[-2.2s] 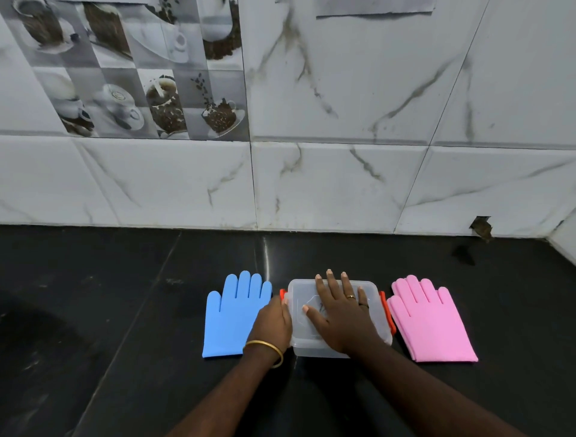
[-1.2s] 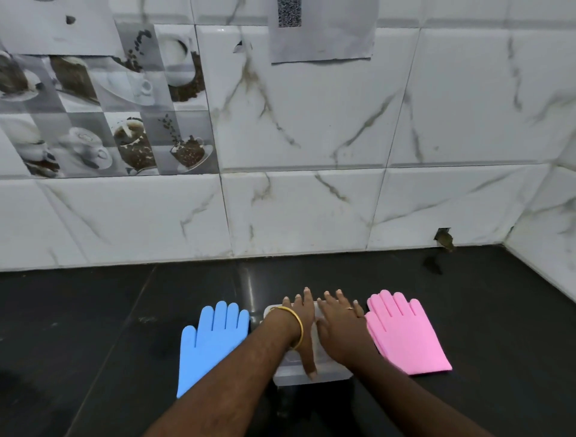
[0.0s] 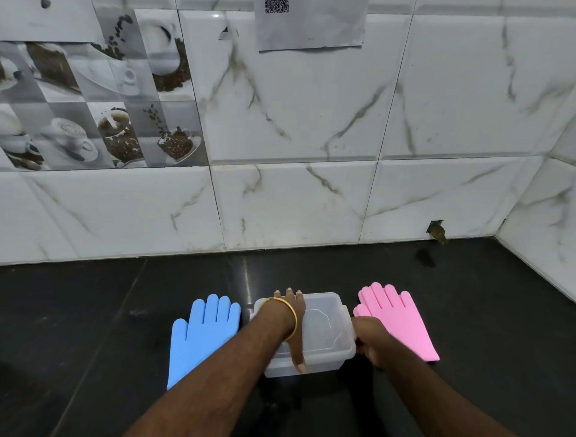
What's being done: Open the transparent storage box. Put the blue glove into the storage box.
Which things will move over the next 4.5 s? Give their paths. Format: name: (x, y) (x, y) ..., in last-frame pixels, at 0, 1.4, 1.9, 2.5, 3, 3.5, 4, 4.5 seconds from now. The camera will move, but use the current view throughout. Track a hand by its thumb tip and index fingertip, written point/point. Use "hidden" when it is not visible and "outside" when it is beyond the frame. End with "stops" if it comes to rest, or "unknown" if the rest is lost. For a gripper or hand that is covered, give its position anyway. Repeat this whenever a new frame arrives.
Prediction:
transparent box lid: (304, 326) (299, 330) (308, 311) (293, 217) (295, 276) (295, 287) stops
transparent storage box with red latches: (305, 344) (301, 347) (302, 339) (301, 337) (301, 337) (301, 337) (301, 336) (302, 333)
left hand: (299, 355)/(300, 289) (250, 346)/(253, 348) (244, 339)/(246, 350) (251, 250)/(250, 252) (260, 276)/(259, 287) (262, 272)/(256, 296) (261, 305)/(250, 313) (260, 306)/(255, 309)
right hand: (342, 337)/(341, 334) (264, 370)/(246, 313) (278, 336)/(259, 274) (305, 231)/(325, 182) (323, 263)/(321, 265) (316, 266)/(322, 280) (329, 299)/(329, 297) (330, 297)/(328, 298)

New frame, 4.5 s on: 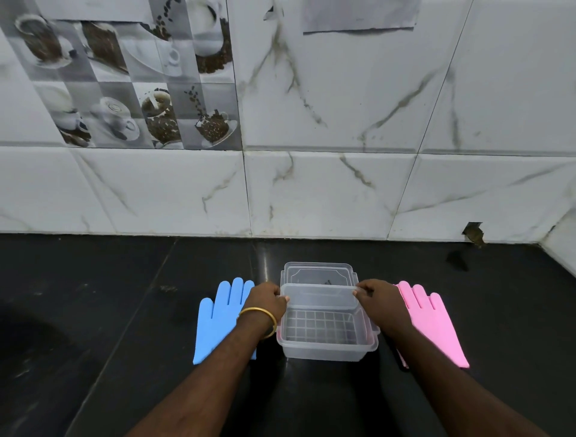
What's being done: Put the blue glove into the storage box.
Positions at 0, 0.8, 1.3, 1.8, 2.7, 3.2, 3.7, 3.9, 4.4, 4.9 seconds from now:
blue silicone glove: (221, 318) (221, 318) (235, 289) (287, 275) (325, 279) (323, 307) (317, 309) (315, 312) (312, 314) (324, 323)
left hand: (286, 293)/(280, 295) (223, 342)/(197, 339) (229, 287)/(227, 283) (305, 296)/(289, 275) (259, 255)/(308, 254) (293, 286)/(315, 287) (299, 294)/(320, 294) (300, 294)/(319, 298) (302, 308)/(292, 330) (322, 333)/(320, 302)
right hand: (356, 291)/(354, 292) (293, 309)/(308, 283) (262, 319)/(253, 338) (299, 272)/(298, 267) (352, 277)/(348, 269) (351, 306)/(360, 282) (345, 315)/(331, 306) (343, 313)/(333, 309) (340, 311)/(333, 310) (344, 327)/(331, 307)

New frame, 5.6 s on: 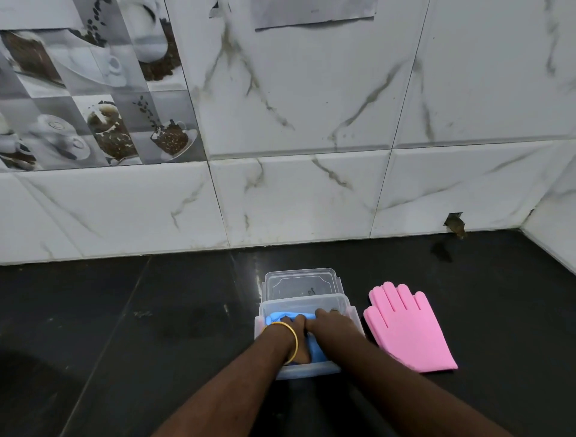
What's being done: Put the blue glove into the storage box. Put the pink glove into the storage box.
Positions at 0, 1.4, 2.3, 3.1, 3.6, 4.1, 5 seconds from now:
blue silicone glove: (309, 338) (311, 361) stops
pink silicone glove: (409, 329) (413, 329) (430, 312) (312, 232) (302, 300) (313, 328) (309, 328)
left hand: (303, 360)/(298, 321) (431, 382)/(414, 358) (445, 329)/(433, 309) (342, 268)/(378, 273) (235, 268)/(286, 271) (282, 314)/(298, 313) (293, 323)/(300, 324)
right hand: (314, 336)/(304, 323) (462, 355)/(463, 349) (439, 305)/(435, 296) (336, 242)/(321, 233) (325, 310)/(316, 296) (337, 330)/(343, 306) (330, 335)/(318, 315)

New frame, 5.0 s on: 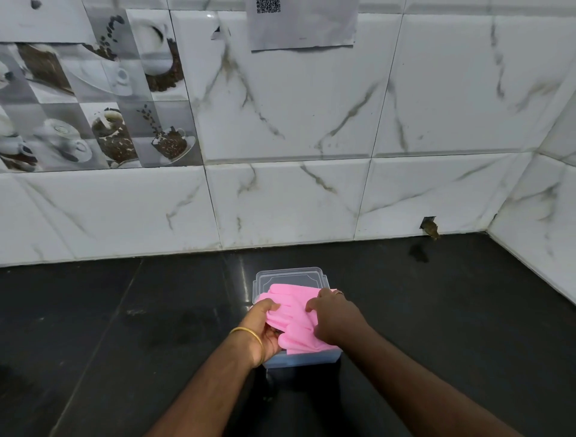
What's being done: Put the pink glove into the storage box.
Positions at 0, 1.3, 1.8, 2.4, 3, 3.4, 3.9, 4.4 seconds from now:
pink silicone glove: (298, 318) (301, 322) (301, 327) stops
left hand: (284, 311)/(290, 312) (282, 342)/(290, 306) (283, 349)/(290, 314) (281, 348)/(296, 320) (285, 317)/(291, 308) (283, 321)/(290, 304) (281, 328)/(291, 317) (294, 348)/(293, 326)
right hand: (317, 323)/(306, 306) (321, 320)/(305, 307) (316, 321)/(305, 313) (309, 326)/(298, 315) (314, 326)/(304, 310) (314, 327)/(299, 303) (319, 334)/(300, 313) (310, 335)/(304, 324)

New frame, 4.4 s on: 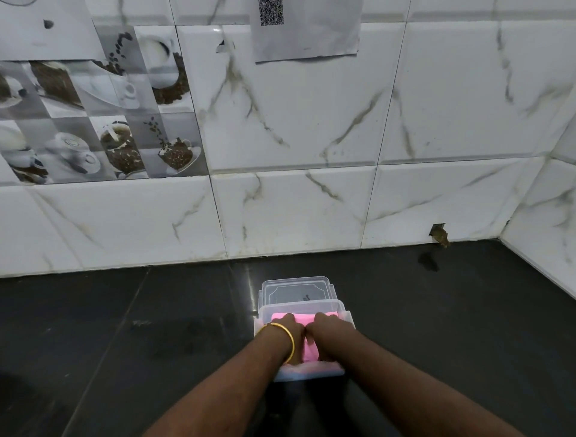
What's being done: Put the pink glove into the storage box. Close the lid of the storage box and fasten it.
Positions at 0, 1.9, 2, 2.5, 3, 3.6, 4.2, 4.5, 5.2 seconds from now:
transparent box lid: (297, 291) (297, 291) (297, 291) (297, 291) (296, 293) (296, 257) (304, 318) (304, 334) (302, 336)
pink silicone glove: (307, 341) (302, 345) (303, 345) (295, 328) stops
left hand: (300, 361)/(300, 338) (291, 350)/(291, 334) (292, 344)/(294, 327) (296, 314)/(290, 316) (263, 289)/(260, 309) (241, 247)/(255, 259) (264, 328)/(255, 318) (264, 344)/(259, 333) (303, 335)/(281, 299)
right hand: (318, 348)/(311, 336) (307, 353)/(297, 328) (315, 357)/(300, 319) (311, 305)/(306, 299) (322, 293)/(330, 300) (338, 240)/(334, 253) (343, 312)/(349, 299) (344, 327)/(346, 315) (304, 329)/(308, 294)

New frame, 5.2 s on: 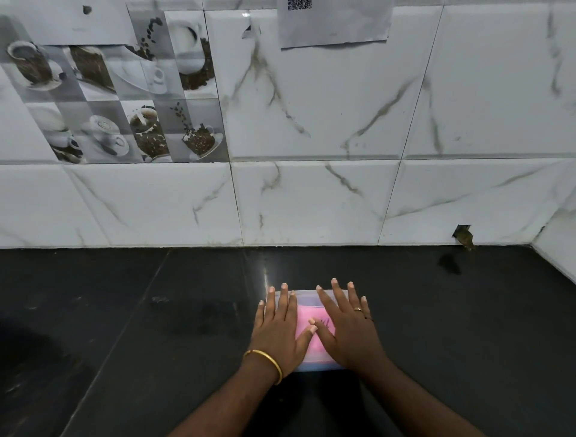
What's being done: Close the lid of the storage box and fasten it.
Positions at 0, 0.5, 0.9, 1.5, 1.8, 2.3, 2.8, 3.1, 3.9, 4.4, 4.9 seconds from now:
transparent box lid: (311, 325) (305, 307) (305, 308) (307, 306) (306, 306) (308, 306) (307, 306) (309, 306) (306, 308) stops
transparent storage box with red latches: (311, 339) (311, 339) (311, 339) (304, 318) stops
left hand: (312, 324)/(292, 288) (300, 303)/(286, 276) (299, 303)/(286, 277) (276, 306)/(272, 306) (277, 308)/(269, 309) (279, 307)/(266, 300) (269, 300)/(259, 295) (270, 297)/(258, 292) (323, 333)/(311, 277) (323, 331)/(311, 284) (322, 331)/(310, 282)
right hand: (313, 319)/(320, 285) (303, 301)/(313, 274) (302, 301)/(311, 275) (296, 298)/(301, 272) (284, 298)/(290, 274) (284, 298)/(290, 273) (283, 298)/(290, 273) (283, 297)/(291, 273) (339, 297)/(334, 312) (340, 296)/(345, 302) (339, 297)/(344, 306)

